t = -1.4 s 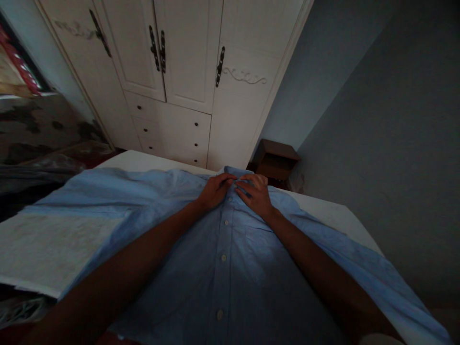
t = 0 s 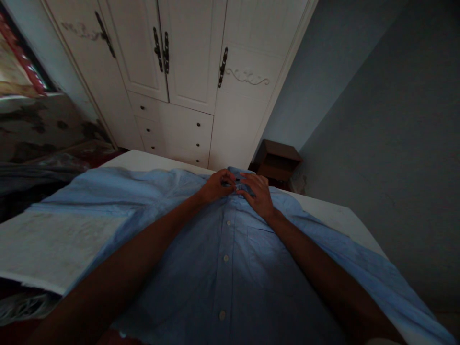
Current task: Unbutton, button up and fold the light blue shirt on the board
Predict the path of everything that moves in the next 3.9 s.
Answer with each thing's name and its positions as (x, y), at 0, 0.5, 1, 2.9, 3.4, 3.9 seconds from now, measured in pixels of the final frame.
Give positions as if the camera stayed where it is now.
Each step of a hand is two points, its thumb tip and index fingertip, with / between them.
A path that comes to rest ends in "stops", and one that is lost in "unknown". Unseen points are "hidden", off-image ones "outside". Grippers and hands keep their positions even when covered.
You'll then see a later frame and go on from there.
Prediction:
light blue button-up shirt: (227, 242) (227, 243) (228, 244) (225, 235) stops
left hand: (235, 188)/(233, 181) (234, 188)/(238, 185) (232, 187)/(234, 191) (216, 178)/(213, 175) (211, 164)/(204, 169) (180, 170)/(173, 172)
right hand: (237, 192)/(237, 183) (237, 192)/(236, 188) (238, 190)/(236, 187) (250, 174)/(251, 176) unknown

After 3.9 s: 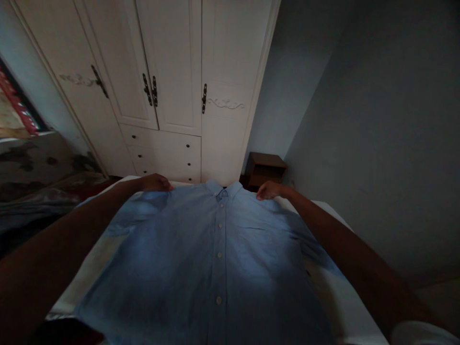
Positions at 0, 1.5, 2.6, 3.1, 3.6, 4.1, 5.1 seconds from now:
left hand: (174, 188)/(167, 191) (155, 178)/(150, 175) (300, 252)/(300, 244) (303, 255)/(299, 251) (300, 255)/(297, 252) (303, 260)/(298, 257) (305, 264)/(305, 245)
right hand: (259, 200)/(259, 198) (303, 217)/(303, 211) (315, 223)/(314, 225) (319, 231)/(313, 231) (318, 230)/(318, 230) (311, 217)/(306, 216) (309, 204)/(311, 208)

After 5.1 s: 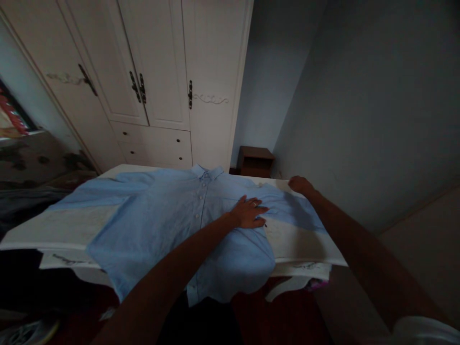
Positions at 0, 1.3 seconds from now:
right hand: (276, 181)/(279, 185) (219, 181)/(223, 175)

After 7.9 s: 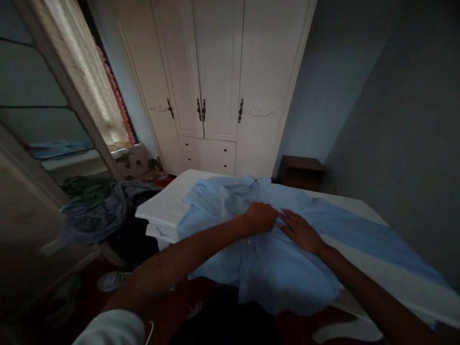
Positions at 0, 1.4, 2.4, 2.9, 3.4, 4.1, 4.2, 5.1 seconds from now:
light blue button-up shirt: (253, 240) (252, 227) (256, 227) (256, 226) (255, 228) (251, 226) (252, 224) (256, 229)
left hand: (276, 218)/(274, 217) (199, 204)/(192, 192) (201, 196)/(205, 191) (200, 195)/(203, 192) (201, 198)/(202, 193) (226, 257)/(221, 257) (233, 261)/(227, 260) (246, 284)/(242, 274)
right hand: (281, 227)/(280, 215) (258, 194)/(259, 199) (311, 259)/(315, 264) (292, 299)/(288, 308) (264, 320)/(257, 308) (243, 231)/(241, 221) (247, 231)/(241, 222) (255, 256)/(258, 257)

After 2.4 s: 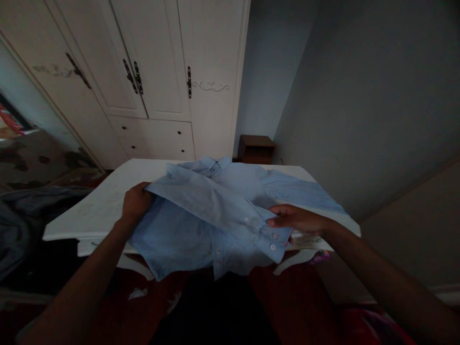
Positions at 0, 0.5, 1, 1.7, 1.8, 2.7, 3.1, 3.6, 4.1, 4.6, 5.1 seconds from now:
left hand: (148, 192)/(154, 185) (146, 191)/(150, 186) (148, 194)/(150, 188) (190, 251)/(185, 252) (198, 252)/(192, 253) (214, 268)/(211, 259) (206, 270)/(206, 262) (210, 275)/(212, 274) (201, 275)/(210, 276) (207, 281)/(214, 294) (137, 230)/(135, 225)
right hand: (268, 225)/(270, 228) (256, 265)/(253, 272) (234, 293)/(228, 284) (205, 219)/(202, 209) (209, 217)/(202, 210) (220, 239)/(224, 238) (219, 247)/(224, 245) (221, 271)/(231, 276) (226, 257)/(232, 268) (236, 255)/(243, 266) (209, 200)/(212, 205)

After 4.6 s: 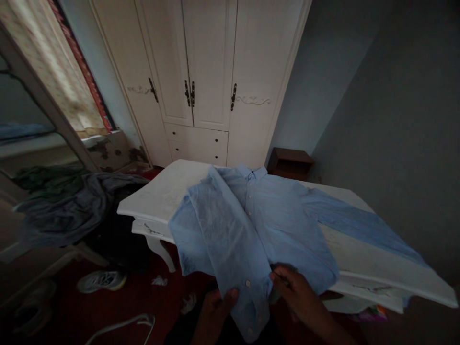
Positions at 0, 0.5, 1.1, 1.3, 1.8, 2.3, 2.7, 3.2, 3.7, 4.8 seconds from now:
left hand: (237, 291)/(241, 307) (183, 221)/(180, 216) (193, 194)/(190, 193) (189, 194)/(185, 198) (184, 193)/(189, 194) (186, 196)/(190, 192) (181, 191)/(184, 191) (186, 198)/(196, 196) (183, 196)/(194, 189) (186, 192)/(183, 189)
right hand: (269, 272)/(274, 288) (249, 206)/(250, 212) (206, 172)/(211, 170) (210, 171)/(213, 170) (209, 170)/(212, 170) (213, 170)/(212, 169) (215, 170)/(214, 169) (215, 168)/(216, 168) (224, 186)/(229, 184) (257, 298)/(254, 290)

